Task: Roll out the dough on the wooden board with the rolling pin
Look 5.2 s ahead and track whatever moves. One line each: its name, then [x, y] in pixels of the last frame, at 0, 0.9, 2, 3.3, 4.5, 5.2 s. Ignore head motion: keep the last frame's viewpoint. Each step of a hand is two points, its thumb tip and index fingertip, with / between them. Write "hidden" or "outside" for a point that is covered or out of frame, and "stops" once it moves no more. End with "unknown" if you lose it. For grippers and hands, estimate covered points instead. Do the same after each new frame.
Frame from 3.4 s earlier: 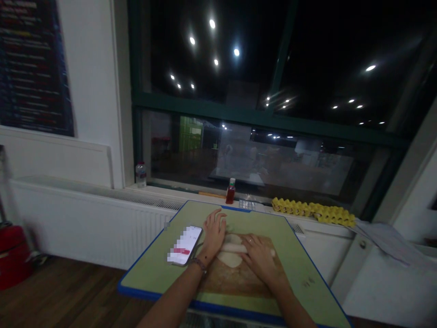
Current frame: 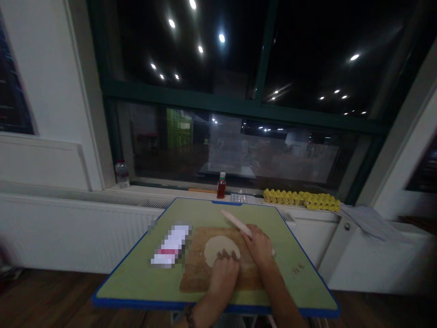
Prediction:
wooden rolling pin: [247, 231] [245, 233] [236, 242] [234, 243] [233, 242] [230, 240]
left hand: [236, 263]/[240, 256] [229, 265]/[214, 242] [226, 233]/[221, 223] [224, 231]/[226, 223] [226, 238]/[227, 228] [228, 240]/[226, 228]

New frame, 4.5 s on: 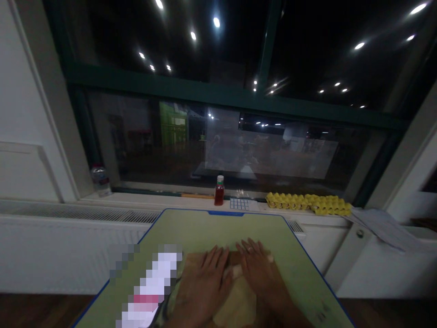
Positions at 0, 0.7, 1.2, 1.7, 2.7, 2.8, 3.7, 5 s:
wooden rolling pin: [237, 271] [233, 267] [229, 259] [242, 276] [234, 258] [234, 263] [247, 282] [262, 263]
flat round of dough: [236, 299] [236, 299] [236, 299] [236, 299] [236, 299] [236, 299] [236, 299] [230, 283]
left hand: [228, 268]/[229, 251] [231, 269]/[227, 251] [222, 250]/[221, 240] [230, 250]/[232, 240] [229, 250]/[231, 242] [231, 254]/[232, 242] [240, 262]/[244, 246] [244, 298]/[221, 274]
right hand: [244, 256]/[236, 246] [236, 247]/[230, 240] [233, 241]/[228, 233] [233, 268]/[233, 253] [237, 244]/[234, 237] [238, 249]/[233, 241] [244, 284]/[241, 262] [262, 268]/[261, 255]

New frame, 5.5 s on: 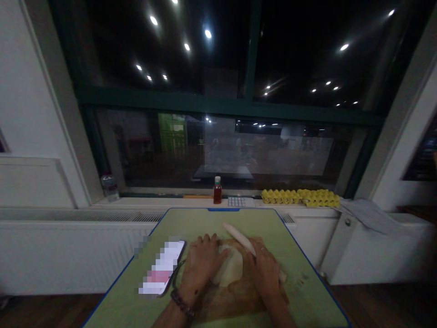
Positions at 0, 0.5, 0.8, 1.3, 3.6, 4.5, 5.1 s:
wooden rolling pin: [253, 250] [251, 254] [242, 258] [236, 256] [227, 250] [234, 256] [234, 256]
flat round of dough: [226, 266] [229, 273] [226, 277] stops
left hand: [227, 251]/[216, 241] [225, 268]/[216, 250] [225, 264]/[211, 238] [224, 244]/[221, 234] [220, 250]/[218, 239] [225, 255]/[225, 241] [226, 260]/[227, 241]
right hand: [250, 253]/[250, 244] [250, 255]/[247, 245] [244, 262]/[238, 251] [241, 249]/[234, 245] unknown

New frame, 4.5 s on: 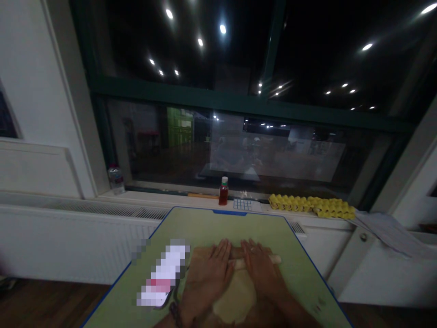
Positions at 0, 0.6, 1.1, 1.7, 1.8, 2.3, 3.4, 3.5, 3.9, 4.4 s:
wooden rolling pin: [240, 264] [241, 265] [240, 266] [241, 260] [241, 260] [260, 256] [243, 263] [241, 259] [243, 266] [242, 261]
left hand: [232, 264]/[232, 247] [233, 269]/[234, 248] [234, 272]/[234, 250] [232, 250]/[232, 238] [233, 252]/[233, 237] [235, 327]/[233, 272] [233, 252]/[228, 238] [230, 247]/[228, 236] [232, 263]/[233, 248] [231, 254]/[232, 245]
right hand: [250, 258]/[241, 245] [250, 261]/[241, 247] [249, 260]/[240, 247] [243, 259]/[238, 247] [244, 261]/[240, 249] [259, 256]/[256, 253] [250, 254]/[242, 245] [249, 246]/[242, 238] [253, 255]/[245, 243] [252, 252]/[245, 241]

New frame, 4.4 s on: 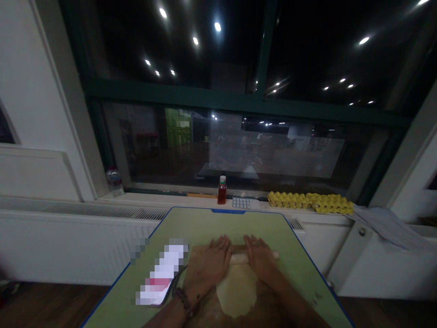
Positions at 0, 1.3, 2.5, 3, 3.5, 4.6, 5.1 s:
wooden rolling pin: [240, 259] [244, 267] [262, 254] [245, 266] [243, 265] [247, 284] [242, 267]
flat round of dough: [237, 287] [237, 287] [236, 270] [237, 266] stops
left hand: [229, 252]/[231, 243] [238, 278]/[236, 257] [223, 291]/[229, 271] [226, 266]/[225, 251] [231, 249]/[227, 239] unknown
right hand: [251, 249]/[244, 239] [255, 264]/[247, 248] [265, 260]/[260, 250] [254, 271]/[247, 261] [253, 247]/[247, 242] [258, 266]/[249, 251] [248, 246]/[244, 236]

